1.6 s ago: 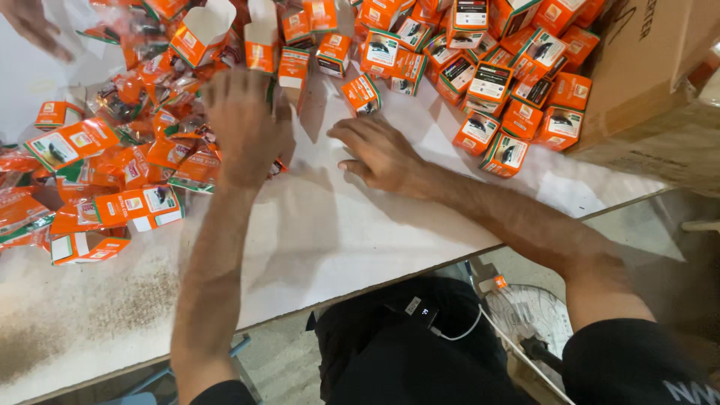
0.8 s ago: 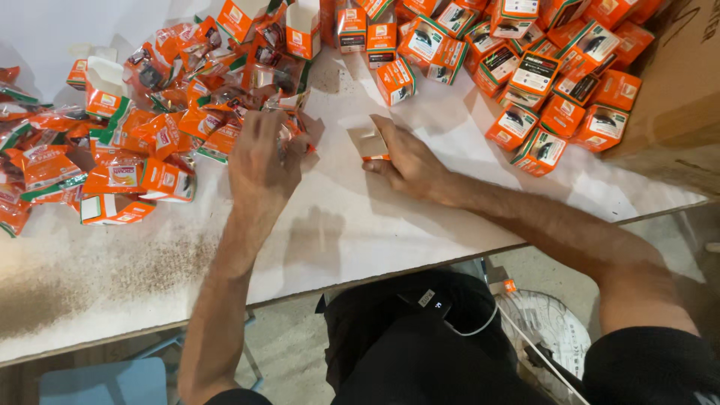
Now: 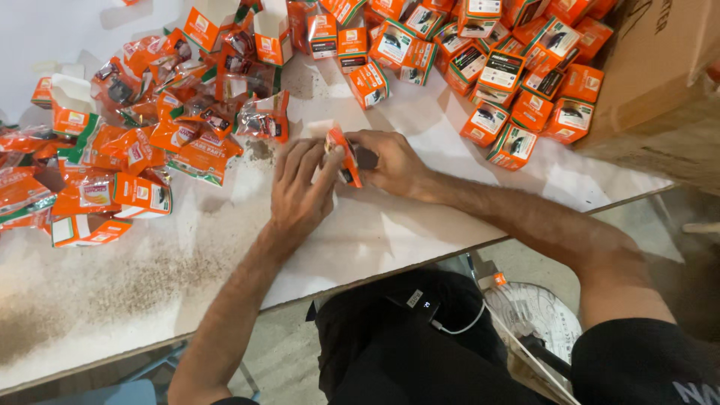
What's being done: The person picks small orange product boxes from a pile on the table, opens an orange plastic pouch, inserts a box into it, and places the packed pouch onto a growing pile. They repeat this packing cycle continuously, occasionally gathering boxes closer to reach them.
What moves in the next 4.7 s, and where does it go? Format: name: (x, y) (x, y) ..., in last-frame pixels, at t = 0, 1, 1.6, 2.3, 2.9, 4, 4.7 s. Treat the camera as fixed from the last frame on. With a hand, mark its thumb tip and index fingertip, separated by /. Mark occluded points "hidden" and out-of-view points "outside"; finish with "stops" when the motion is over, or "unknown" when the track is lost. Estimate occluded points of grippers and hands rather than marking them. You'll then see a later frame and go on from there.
small orange product box: (356, 155) (335, 159) (350, 157) outside (457, 16) stops
small orange product box: (271, 39) (271, 39) (271, 39) (270, 15) (345, 143) (361, 152) (329, 143)
orange plastic parts pouch: (263, 117) (263, 117) (263, 117) (263, 117) (272, 124) (348, 149) hidden
left hand: (332, 174)/(338, 150) (312, 164)/(327, 155) (339, 170)/(336, 156) (284, 42)/(277, 23) (267, 135)/(278, 113) (346, 142)/(345, 135) (332, 140)/(332, 132)
right hand: (348, 177)/(340, 136) (355, 181)/(338, 150) (353, 176)/(349, 141) (372, 107)/(389, 53) (347, 167)/(343, 117) (349, 169)/(341, 121) (354, 177)/(339, 129)

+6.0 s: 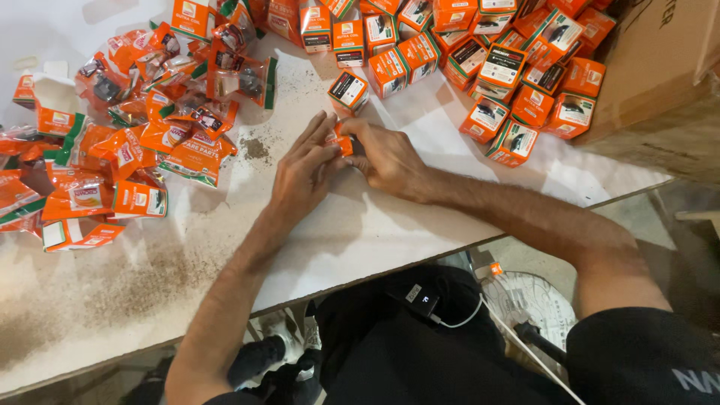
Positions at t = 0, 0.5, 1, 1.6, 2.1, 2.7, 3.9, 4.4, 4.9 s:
small orange product box: (342, 141) (379, 6) outside hidden hidden hidden hidden hidden hidden
small orange product box: (193, 17) (193, 17) (333, 117) (345, 134) (347, 142) (323, 141) (353, 75) (396, 23) (396, 23)
small orange product box: (140, 199) (140, 199) (140, 199) (140, 199) (140, 199) (140, 199) (171, 195) (306, 155) (329, 151)
orange plastic parts pouch: (242, 79) (242, 79) (242, 79) (311, 142) (335, 139) (322, 139) hidden hidden hidden
orange plastic parts pouch: (208, 115) (208, 115) (208, 115) (208, 115) (208, 115) (208, 115) (208, 115) (208, 115) (230, 127)
left hand: (340, 159)/(335, 148) (224, 45)/(182, 10) (303, 142)/(301, 89) (304, 154)/(296, 135) (326, 140)/(323, 126) (299, 140)/(312, 122) (214, 201)/(192, 183) (313, 173)/(299, 145) (241, 129)/(232, 99)
right hand: (347, 160)/(346, 128) (371, 85)/(386, 38) (341, 149)/(346, 94) (345, 151)/(334, 111) (345, 159)/(335, 116) (350, 155)/(320, 126) (361, 95)/(356, 80) (328, 198)/(308, 143) (342, 168)/(321, 132)

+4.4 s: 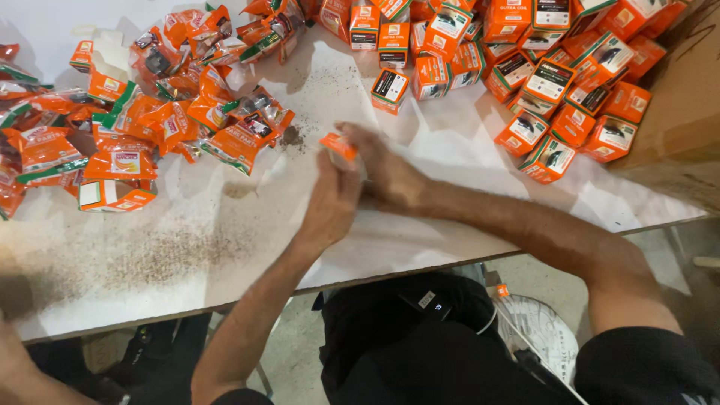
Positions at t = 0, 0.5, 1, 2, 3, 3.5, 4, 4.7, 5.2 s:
small orange product box: (341, 150) (363, 148) (384, 147) (354, 146) (372, 145) (407, 59) outside stops
orange plastic parts pouch: (264, 114) (271, 114) (371, 145) (355, 144) hidden hidden hidden hidden hidden
orange plastic parts pouch: (268, 38) (268, 38) (268, 38) (268, 38) (268, 38) (268, 38) (274, 34) (281, 30) (326, 122)
left hand: (343, 168)/(331, 139) (276, 118)/(273, 88) (354, 162)/(363, 133) (350, 141)/(353, 126) (358, 165)/(357, 157) (322, 112)/(321, 85) unknown
right hand: (354, 195)/(343, 138) (371, 167)/(356, 129) (372, 168)/(366, 123) (381, 164)/(361, 134) (371, 165)/(374, 133) (400, 91)/(407, 53) (380, 149)/(382, 109) (372, 160)/(373, 116) (367, 167)/(370, 128)

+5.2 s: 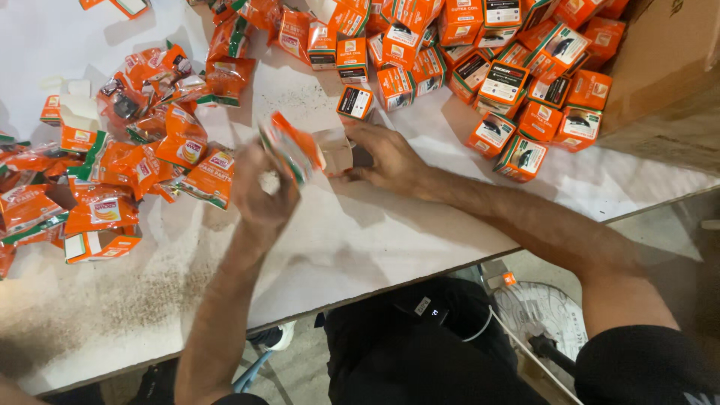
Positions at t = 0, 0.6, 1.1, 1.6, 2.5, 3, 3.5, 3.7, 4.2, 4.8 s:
small orange product box: (351, 60) (351, 60) (351, 60) (351, 60) (351, 60) (351, 60) (336, 55) (347, 145) (350, 152) (349, 153)
small orange product box: (322, 46) (322, 46) (322, 46) (322, 46) (322, 46) (322, 46) (322, 46) (322, 46) (330, 73) (321, 80)
orange plastic parts pouch: (292, 146) (331, 156) (333, 153) (332, 156) hidden hidden hidden hidden hidden hidden
orange plastic parts pouch: (294, 34) (294, 34) (294, 34) (294, 34) (294, 34) (294, 34) (294, 34) (294, 34) (280, 72) (335, 151)
left hand: (295, 152)/(276, 137) (334, 169)/(333, 147) (335, 147)/(330, 142) (322, 145)/(322, 146) (341, 176)/(337, 166) (304, 72)/(298, 46) (300, 72)/(308, 61) (286, 80)/(298, 57) (288, 75)/(283, 47) (334, 163)/(332, 142)
right hand: (345, 181)/(343, 143) (352, 179)/(336, 139) (352, 173)/(346, 123) (356, 175)/(336, 145) (348, 174)/(348, 134) (359, 108)/(351, 66) (353, 128)/(392, 38) (338, 149)/(341, 102) (348, 176)/(345, 119) (349, 175)/(340, 132)

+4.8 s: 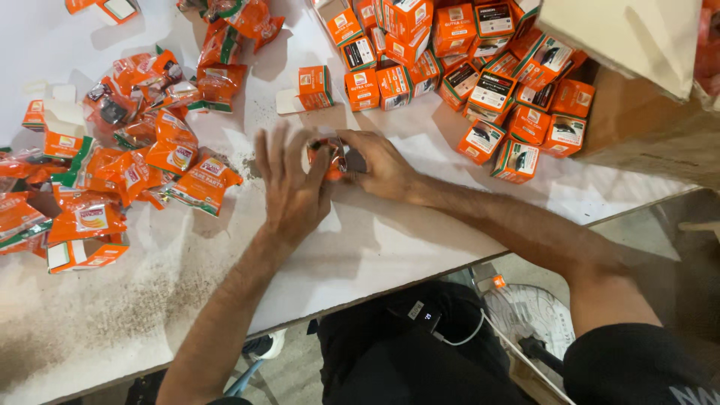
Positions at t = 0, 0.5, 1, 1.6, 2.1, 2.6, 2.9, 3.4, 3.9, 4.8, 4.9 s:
small orange product box: (341, 159) (327, 155) (323, 158) (337, 157) (407, 14) (394, 16) stops
small orange product box: (313, 88) (313, 88) (313, 88) (313, 88) (313, 88) (321, 109) (352, 133) (341, 146) (356, 152) (327, 150) (323, 149)
orange plastic parts pouch: (258, 25) (258, 25) (258, 25) (258, 25) (258, 25) (258, 25) (258, 25) (268, 50) (342, 154) (324, 147) hidden
left hand: (326, 169)/(324, 148) (319, 142)/(309, 136) (317, 152)/(320, 144) (331, 170)/(327, 161) (307, 128)/(294, 84) (314, 113)/(330, 95) (339, 107)/(341, 91) (274, 62)/(274, 53) (333, 162)/(335, 145) (322, 142)/(297, 134) (323, 144)/(301, 134)
right hand: (341, 180)/(332, 138) (345, 174)/(340, 132) (347, 176)/(324, 150) (341, 173)/(339, 140) (366, 89)/(394, 35) (338, 158)/(338, 99) (348, 158)/(358, 110) (341, 173)/(340, 131) (342, 175)/(335, 137) (353, 166)/(332, 130) (354, 167)/(331, 130)

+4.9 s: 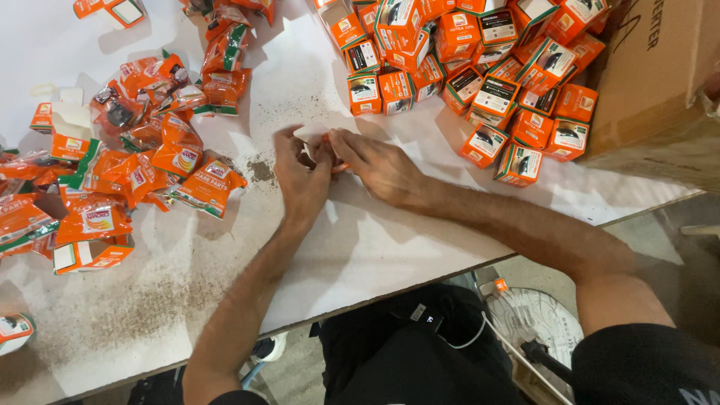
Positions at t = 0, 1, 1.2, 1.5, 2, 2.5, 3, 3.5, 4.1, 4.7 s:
small orange product box: (326, 152) (350, 150) (339, 152) (375, 65) (453, 7) stops
small orange product box: (343, 28) (343, 28) (343, 28) (343, 28) (330, 63) (336, 147) (349, 156) (349, 153) (338, 152) (327, 156)
orange plastic parts pouch: (226, 49) (226, 49) (226, 49) (226, 49) (226, 49) (235, 54) (309, 146) (336, 148) (329, 151) (327, 154)
left hand: (327, 146)/(305, 137) (342, 160)/(337, 151) (340, 174)/(342, 160) (308, 91)/(304, 68) (329, 98)/(338, 82) (249, 58)/(246, 26) (316, 156)/(290, 140) (329, 158)/(323, 139) (329, 163)/(323, 145) (313, 151)/(323, 142)
right hand: (357, 170)/(335, 133) (345, 167)/(352, 136) (349, 170)/(344, 151) (385, 87)/(385, 74) (359, 140)/(384, 79) (348, 174)/(347, 118) (349, 176)/(346, 136) (343, 173)/(336, 129) (346, 169)/(339, 126) (348, 173)/(331, 144)

